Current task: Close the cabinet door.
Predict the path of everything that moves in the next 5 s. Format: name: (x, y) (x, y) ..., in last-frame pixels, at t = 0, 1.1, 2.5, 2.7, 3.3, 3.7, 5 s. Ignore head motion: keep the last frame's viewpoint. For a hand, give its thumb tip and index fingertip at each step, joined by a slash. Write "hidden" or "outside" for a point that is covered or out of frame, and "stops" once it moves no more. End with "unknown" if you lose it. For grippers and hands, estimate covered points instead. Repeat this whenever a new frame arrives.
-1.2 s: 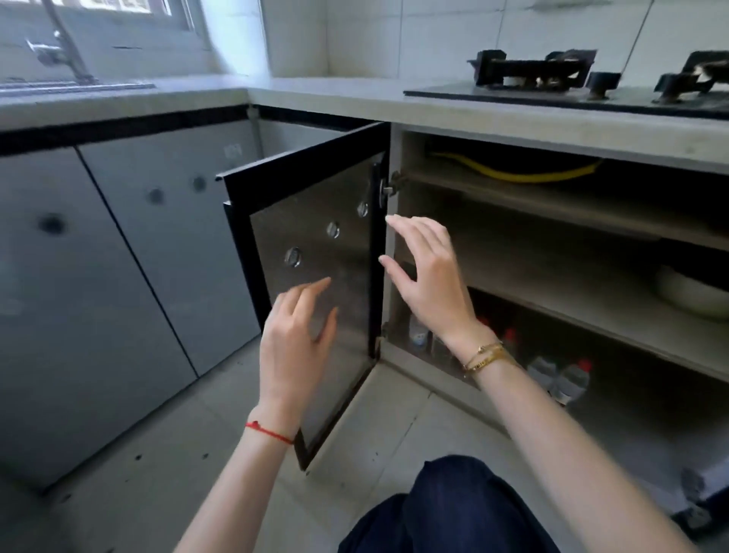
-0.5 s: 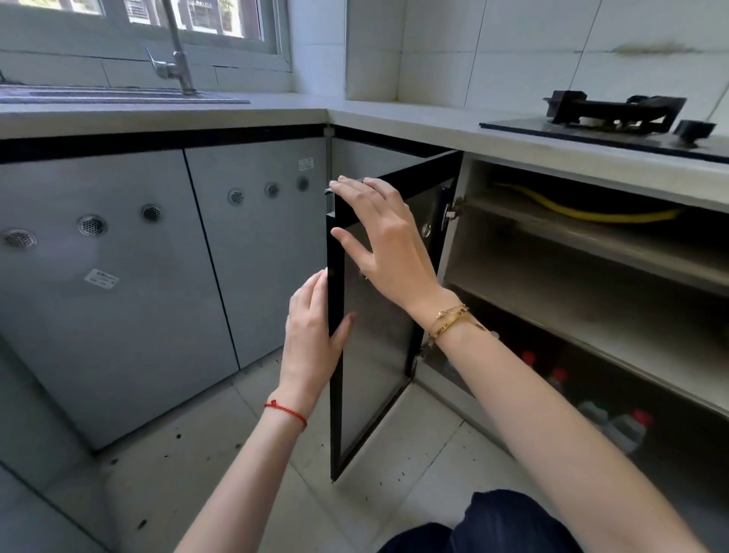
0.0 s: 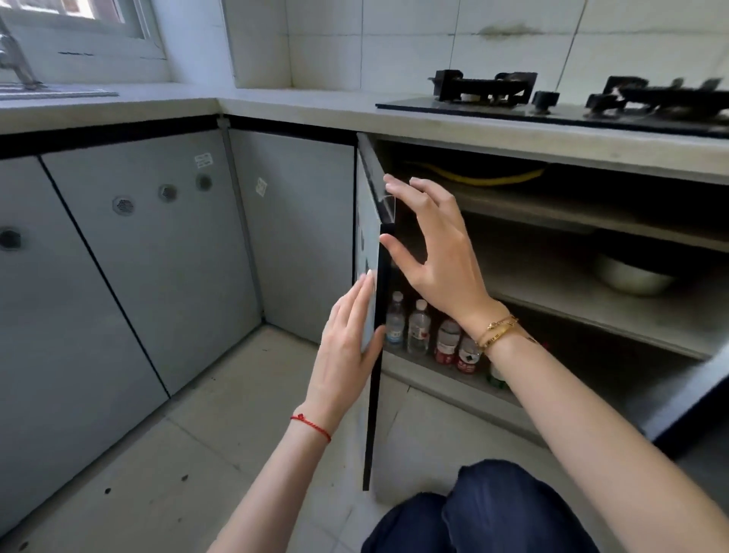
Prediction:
gray cabinet door with vents: (369, 308) (431, 268) (426, 278) stops
gray cabinet door with vents: hidden outside outside outside outside outside (652, 346)
left hand: (381, 325)/(370, 273) (522, 282)/(522, 238) outside outside outside outside (567, 272)/(556, 227)
right hand: (383, 234)/(394, 184) (569, 186)/(604, 143) outside outside outside outside (594, 247)/(625, 206)

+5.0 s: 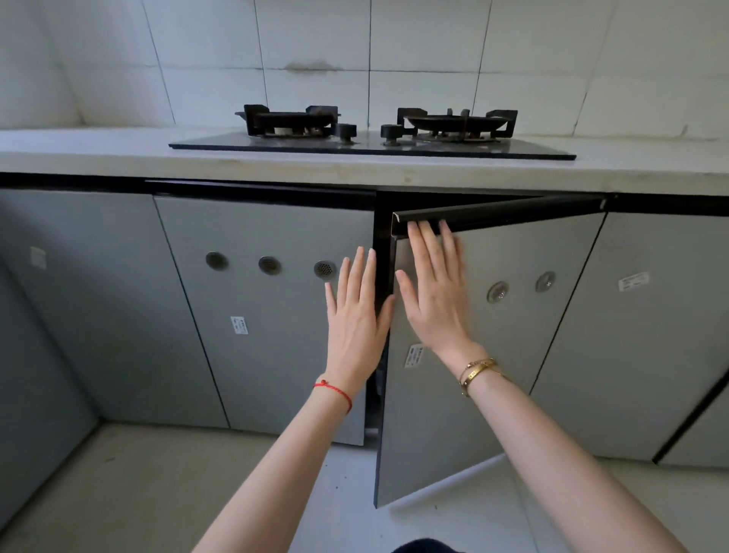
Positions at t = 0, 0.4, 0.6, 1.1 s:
gray cabinet door with vents: (473, 342) (470, 324) (469, 317) (468, 312)
left hand: (389, 294)/(369, 253) (374, 277)/(352, 245) (370, 272)/(349, 243) (362, 278)/(349, 247)
right hand: (402, 267)/(416, 226) (394, 251)/(404, 212) (390, 246)/(399, 208) (387, 238)/(395, 201)

